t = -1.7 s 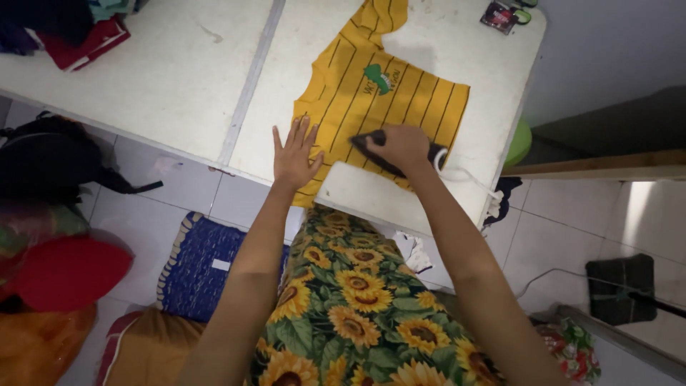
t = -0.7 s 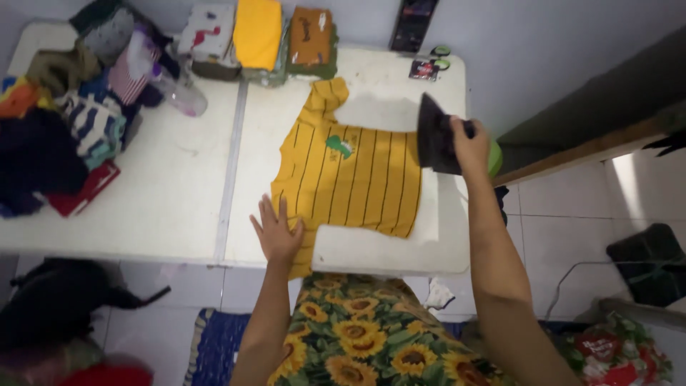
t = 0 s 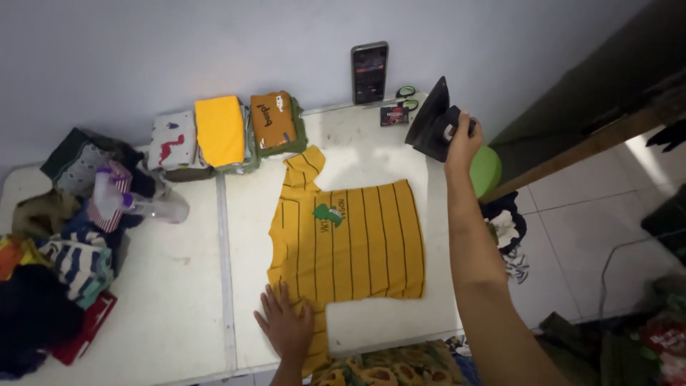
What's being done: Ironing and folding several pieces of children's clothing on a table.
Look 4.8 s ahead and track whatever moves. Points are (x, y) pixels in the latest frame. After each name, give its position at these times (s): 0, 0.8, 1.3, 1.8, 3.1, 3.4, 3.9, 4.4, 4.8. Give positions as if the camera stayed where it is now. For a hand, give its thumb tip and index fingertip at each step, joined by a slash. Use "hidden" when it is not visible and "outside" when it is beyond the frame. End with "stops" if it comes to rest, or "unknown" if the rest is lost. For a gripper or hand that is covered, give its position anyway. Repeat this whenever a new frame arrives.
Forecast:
yellow striped children's shirt: (343, 242) (343, 242) (343, 242) (343, 242) (360, 272) (357, 259) (357, 262) (357, 260) (351, 259)
black clothes iron: (437, 124) (439, 130) (437, 138) (444, 173) stops
left hand: (306, 303)/(281, 283) (306, 296)/(282, 276) (301, 301)/(278, 281) (304, 317)/(280, 299) (306, 373)/(308, 366) (286, 280)/(296, 275) (291, 267)/(301, 263) (327, 317)/(313, 294) (327, 315)/(311, 292)
right hand: (466, 110)/(457, 121) (468, 126)/(455, 134) (463, 140)/(464, 139) (400, 299)/(401, 294) (443, 321)/(444, 313) (427, 286)/(429, 283) (421, 286)/(423, 279) (417, 281)/(421, 272) (418, 282)/(421, 271)

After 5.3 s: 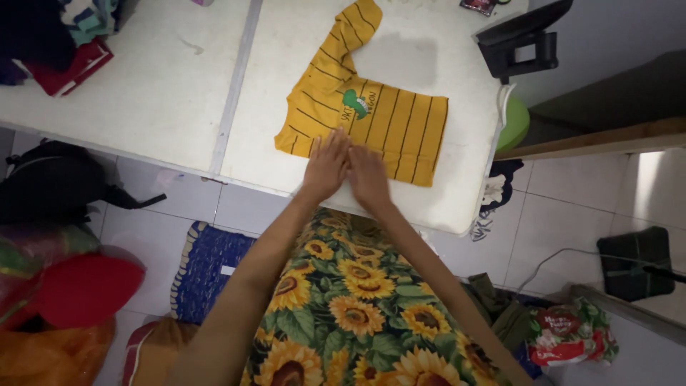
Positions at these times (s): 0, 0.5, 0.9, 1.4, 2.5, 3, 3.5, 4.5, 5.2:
yellow striped children's shirt: (366, 118) (366, 118) (366, 118) (366, 118) (386, 130) (396, 128) (402, 135) (404, 137) (402, 131)
left hand: (350, 164)/(348, 135) (337, 161)/(326, 127) (332, 157)/(320, 126) (334, 159)/(321, 126) (322, 147)/(322, 123) (325, 156)/(333, 150) (342, 165)/(345, 155) (369, 97)/(369, 79) (378, 61)/(375, 52)
right hand: (348, 172)/(349, 152) (382, 189)/(389, 162) (395, 186)/(402, 162) (335, 108)/(335, 91) (435, 143)/(425, 135) (437, 165)/(435, 159) (424, 167)/(423, 174) (461, 133)/(458, 121) (479, 117)/(479, 116)

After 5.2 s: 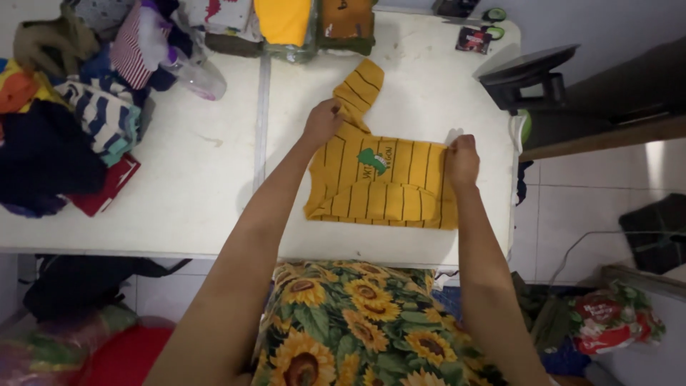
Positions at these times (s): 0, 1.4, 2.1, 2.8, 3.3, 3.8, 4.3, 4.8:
yellow striped children's shirt: (381, 174) (385, 203) (380, 198) (380, 198) (380, 193) (383, 204) (382, 207) (380, 200)
left hand: (342, 116)/(337, 108) (326, 215)/(319, 209) (354, 198)/(355, 182) (355, 188)/(352, 162) (327, 143)/(316, 138) (362, 200)/(352, 190) (355, 192)/(348, 189) (347, 174)/(336, 179)
right hand: (453, 147)/(453, 146) (453, 214)/(455, 207) (364, 199)/(375, 176) (416, 189)/(432, 169) (417, 189)/(433, 170) (385, 219)/(408, 177) (353, 258)/(353, 252) (426, 200)/(425, 209)

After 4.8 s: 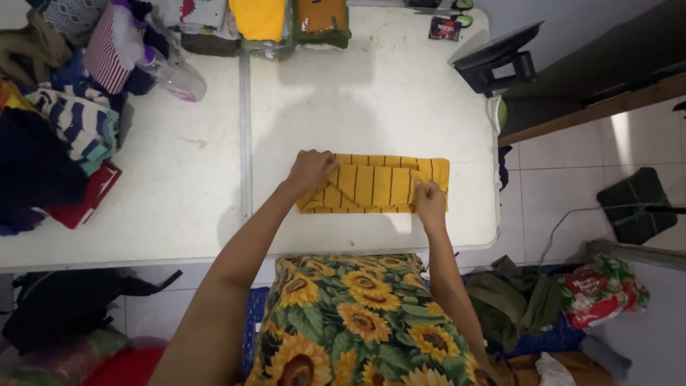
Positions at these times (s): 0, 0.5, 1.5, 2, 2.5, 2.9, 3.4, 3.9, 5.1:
yellow striped children's shirt: (373, 184) (375, 182) (350, 119) (354, 113) (354, 113) (367, 111) (390, 112) (398, 117) (387, 116)
left hand: (340, 161)/(329, 167) (365, 204)/(368, 171) (334, 133)/(330, 109) (341, 131)/(325, 95) (317, 140)/(296, 115) (309, 141)/(299, 130) (330, 130)/(320, 102) (337, 146)/(332, 128) (379, 135)/(381, 100)
right hand: (417, 180)/(417, 190) (398, 184)/(416, 163) (333, 111)/(333, 92) (387, 113)/(402, 90) (382, 111)/(392, 83) (305, 147)/(312, 99) (359, 102)/(356, 100) (412, 118)/(403, 109) (414, 125)/(419, 119)

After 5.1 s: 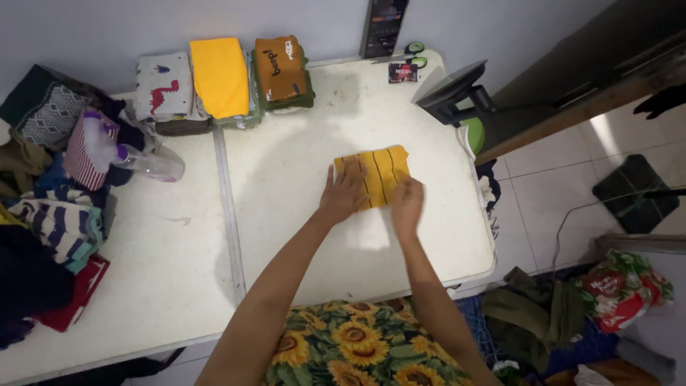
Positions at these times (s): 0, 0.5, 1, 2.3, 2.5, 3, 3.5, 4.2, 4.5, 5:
yellow striped children's shirt: (373, 179) (372, 178) (376, 177) (389, 197) (372, 205) (346, 181) (358, 171) (387, 157) (381, 153) (381, 153)
black clothes iron: (454, 96) (454, 96) (454, 96) (454, 96) (454, 96) (458, 90) (473, 80) (426, 130) (389, 170) (375, 166)
left hand: (369, 197)/(365, 165) (369, 202)/(359, 165) (354, 187)/(333, 173) (384, 218)/(383, 195) (357, 192)/(336, 181) (327, 195)/(308, 183) (352, 210)/(338, 182) (391, 192)/(369, 170) (382, 191)/(355, 165) (381, 198)/(351, 168)
right hand: (401, 184)/(405, 176) (385, 166)/(391, 145) (359, 181)/(365, 163) (395, 192)/(392, 191) (378, 188)/(366, 199) (472, 112)/(496, 104) (489, 86)/(491, 86) (432, 123)/(435, 111) (388, 169)/(394, 156) (353, 169)/(374, 166)

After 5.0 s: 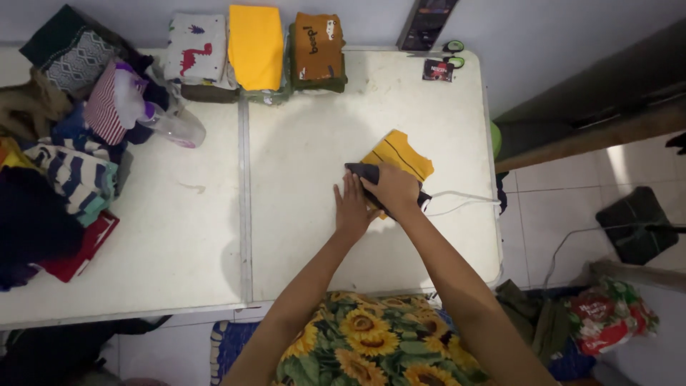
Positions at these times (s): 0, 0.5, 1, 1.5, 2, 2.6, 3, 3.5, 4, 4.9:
yellow striped children's shirt: (393, 172) (393, 172) (393, 172) (393, 172) (393, 172) (387, 200) (389, 220) (376, 212) (363, 214) (363, 214)
black clothes iron: (386, 188) (381, 180) (400, 173) (409, 171) (427, 160) (446, 273) (470, 291) (473, 296) (466, 301) (379, 230)
left hand: (383, 211)/(356, 175) (377, 215)/(357, 176) (376, 216)/(367, 174) (379, 216)/(367, 174) (381, 218)/(370, 175) (367, 217)/(385, 194) (382, 215)/(381, 205) (370, 205)/(379, 200) (379, 230)/(390, 241) (369, 253)/(349, 206)
right hand: (360, 180)/(382, 178) (356, 161)/(376, 159) (379, 151)/(402, 150) (391, 153)/(416, 154) (409, 140)/(433, 141) (446, 243)/(463, 247) (470, 261)/(484, 267) (472, 264)/(483, 269) (462, 268)/(481, 269) (367, 198)/(391, 202)

